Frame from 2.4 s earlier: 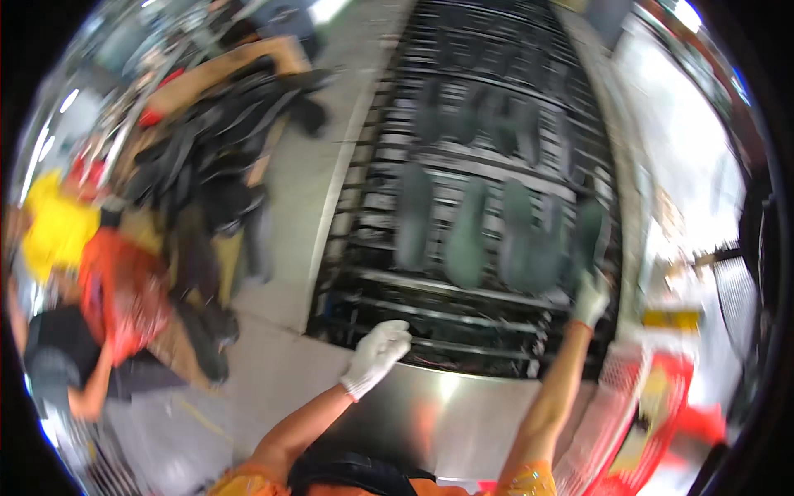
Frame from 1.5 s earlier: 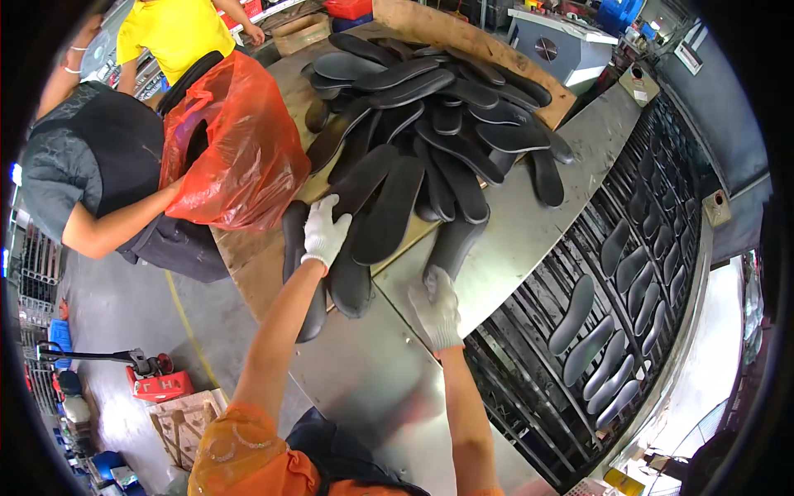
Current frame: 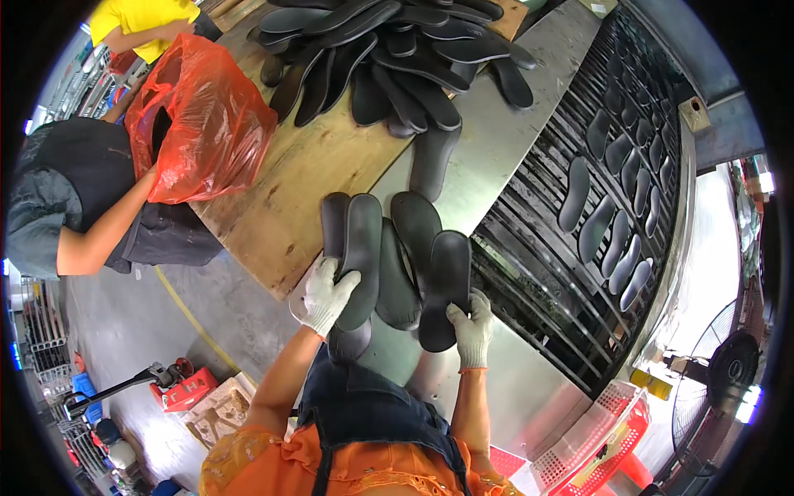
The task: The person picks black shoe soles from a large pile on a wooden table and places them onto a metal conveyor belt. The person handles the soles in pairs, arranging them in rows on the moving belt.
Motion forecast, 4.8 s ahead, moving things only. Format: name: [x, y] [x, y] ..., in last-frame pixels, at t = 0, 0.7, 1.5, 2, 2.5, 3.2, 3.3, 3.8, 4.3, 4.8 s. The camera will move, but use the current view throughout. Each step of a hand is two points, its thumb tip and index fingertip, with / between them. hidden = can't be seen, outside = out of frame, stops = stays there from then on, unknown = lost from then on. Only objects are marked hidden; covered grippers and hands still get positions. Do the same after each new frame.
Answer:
black shoe sole: [433, 159] [433, 159] [433, 159] [433, 159] [433, 159] [444, 148] [438, 149] [453, 162] [463, 244] [456, 77]
black shoe sole: [445, 289] [450, 262] [433, 295] [431, 302] [560, 277] [594, 259] stops
black shoe sole: [360, 260] [462, 260] [447, 299] [444, 309] [564, 283] [604, 285] [605, 283] [608, 288] [619, 268] [619, 268]
black shoe sole: [417, 231] [419, 234] [460, 302] [457, 315] [571, 288] [610, 291] [611, 290] [623, 306] [629, 287] [629, 287]
black shoe sole: [350, 325] [350, 325] [360, 299] [366, 310] [545, 245] [566, 237] stops
left hand: [358, 275]/[342, 265] [425, 262]/[404, 241] [384, 321]/[362, 284] [358, 323]/[343, 296] [520, 254]/[517, 230] [439, 193]/[430, 162] [432, 189]/[415, 156] [448, 202]/[427, 175] [449, 280]/[450, 261] [404, 120]/[386, 114]
right hand: [450, 309]/[461, 288] [459, 268]/[457, 253] [447, 317]/[451, 288] [445, 327]/[449, 295] [558, 296]/[564, 285] [586, 299]/[608, 299] [583, 298]/[609, 297] [596, 300]/[608, 298] [467, 257]/[461, 247] [469, 88]/[475, 85]

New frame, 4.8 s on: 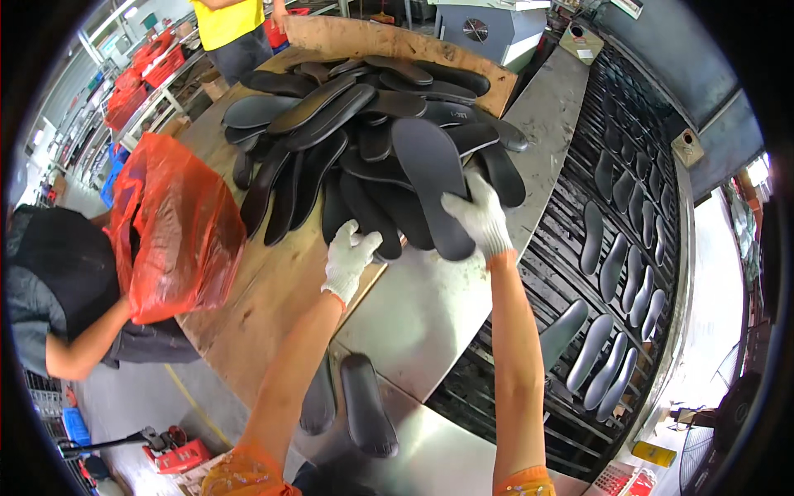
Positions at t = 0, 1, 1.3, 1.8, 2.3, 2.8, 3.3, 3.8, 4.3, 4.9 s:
black shoe sole: [434, 186] [446, 371] [500, 431] [573, 434] [573, 436] [597, 423] [612, 428] [619, 409] stops
black shoe sole: [561, 335] [561, 335] [561, 335] [561, 335] [561, 335] [561, 335] [561, 335] [579, 288] [589, 280] [603, 251]
black shoe sole: [318, 397] [318, 397] [318, 397] [318, 397] [318, 397] [318, 397] [318, 397] [318, 397] [318, 397] [321, 370]
black shoe sole: hidden [403, 255] [403, 255] [403, 255] [390, 244] [456, 325] [499, 350] [550, 289] [563, 271] [582, 241]
black shoe sole: hidden [387, 336] [432, 384] [496, 364] stops
black shoe sole: hidden [407, 356] [470, 408] [546, 418] [566, 392] stops
black shoe sole: hidden [429, 319] [489, 382] [567, 401] [570, 404] [578, 401] [602, 362] stops
left hand: [378, 236]/[360, 224] [383, 376]/[381, 349] [432, 423]/[435, 399] [467, 360]/[468, 336] [380, 283]/[359, 245] [434, 352]/[432, 335] [468, 375]/[474, 361] [531, 305]/[535, 297] [544, 284]/[548, 279] [350, 381]/[337, 360]
right hand: [449, 199]/[458, 190] [433, 385]/[430, 359] [475, 434]/[481, 413] [549, 434]/[555, 421] [550, 436]/[552, 432] [555, 423]/[585, 421] [577, 420]/[595, 421] [568, 309]/[582, 302] [588, 305]/[601, 299] [418, 421]/[442, 394]

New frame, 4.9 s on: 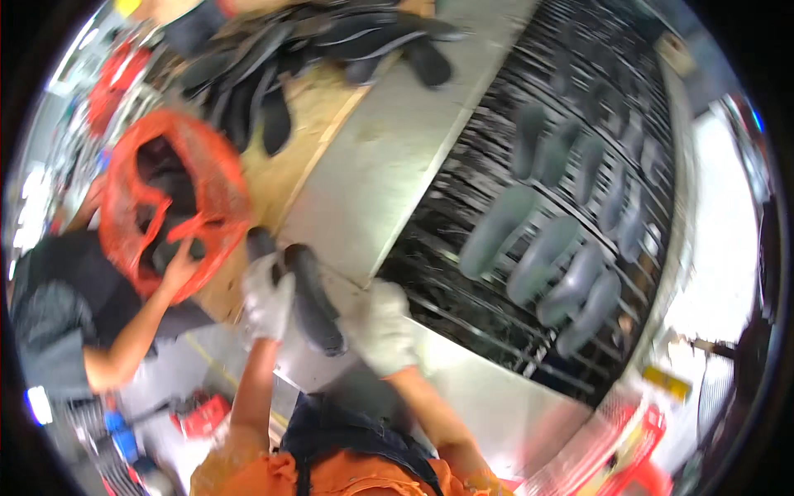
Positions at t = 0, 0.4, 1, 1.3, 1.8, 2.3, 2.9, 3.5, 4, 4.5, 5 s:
black shoe sole: [314, 298] [351, 303] [620, 311] [617, 295] stops
black shoe sole: [263, 267] [281, 281] [331, 277] [341, 275] [342, 213] [315, 128] [278, 112] [360, 202] [371, 321] [358, 296] [335, 278]
black shoe sole: hidden hidden hidden hidden hidden [250, 85] [254, 124] [308, 210] [321, 333] [320, 334] [312, 326]
black shoe sole: hidden hidden hidden hidden hidden hidden hidden [317, 171] [327, 269] [312, 273] [296, 268]
left hand: [291, 275]/[277, 256] [291, 297]/[259, 270] [341, 296]/[307, 266] [350, 297]/[317, 264] [342, 251]/[329, 221] [260, 106]/[251, 100] [255, 103]/[245, 115] [318, 178]/[309, 190] [330, 306]/[321, 294] [317, 314]/[318, 296] [308, 308]/[308, 285]
right hand: [357, 313]/[377, 281] [344, 339]/[367, 303] [592, 321]/[605, 311] [506, 303]/[517, 288] [324, 281]/[360, 227] [320, 160]/[324, 144] [278, 135]/[281, 122] [352, 232]/[358, 209] [363, 345]/[372, 319] [356, 314]/[362, 297] [339, 305]/[341, 284]

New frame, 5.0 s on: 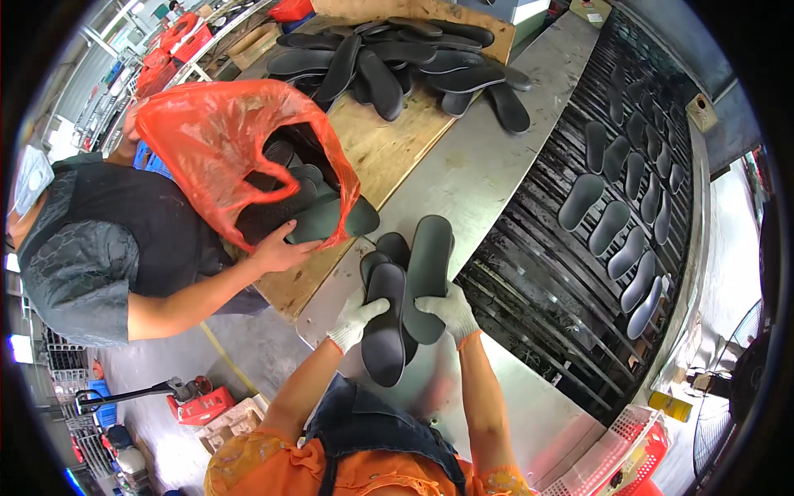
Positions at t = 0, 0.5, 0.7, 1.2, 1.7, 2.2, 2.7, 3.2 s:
black shoe sole: [428, 278] [493, 319] [546, 329] [611, 325] [618, 332] [627, 347] [635, 339] [635, 339]
black shoe sole: [385, 322] [424, 346] [476, 343] [541, 292] [550, 290] [552, 291] [565, 282] [564, 262]
black shoe sole: [375, 285] [423, 306] [482, 307] [546, 264] [559, 261] [556, 258] [568, 252] [542, 245]
black shoe sole: [395, 263] [468, 289] [531, 297] [598, 309] [603, 303] stops
black shoe sole: hidden hidden hidden [600, 330] [612, 338] [621, 323] stops
left hand: [387, 303]/[385, 284] [427, 326]/[437, 308] [486, 323]/[496, 304] [555, 274]/[553, 255] [555, 282]/[553, 258] [553, 277]/[544, 271] [563, 276]/[553, 264] [533, 245]/[528, 235]
right hand: [420, 303]/[421, 286] [467, 335]/[474, 319] [518, 338]/[521, 324] [592, 333]/[593, 324] [606, 346]/[605, 341] [618, 361]/[626, 360] [561, 309]/[575, 299] [545, 332]/[556, 321]

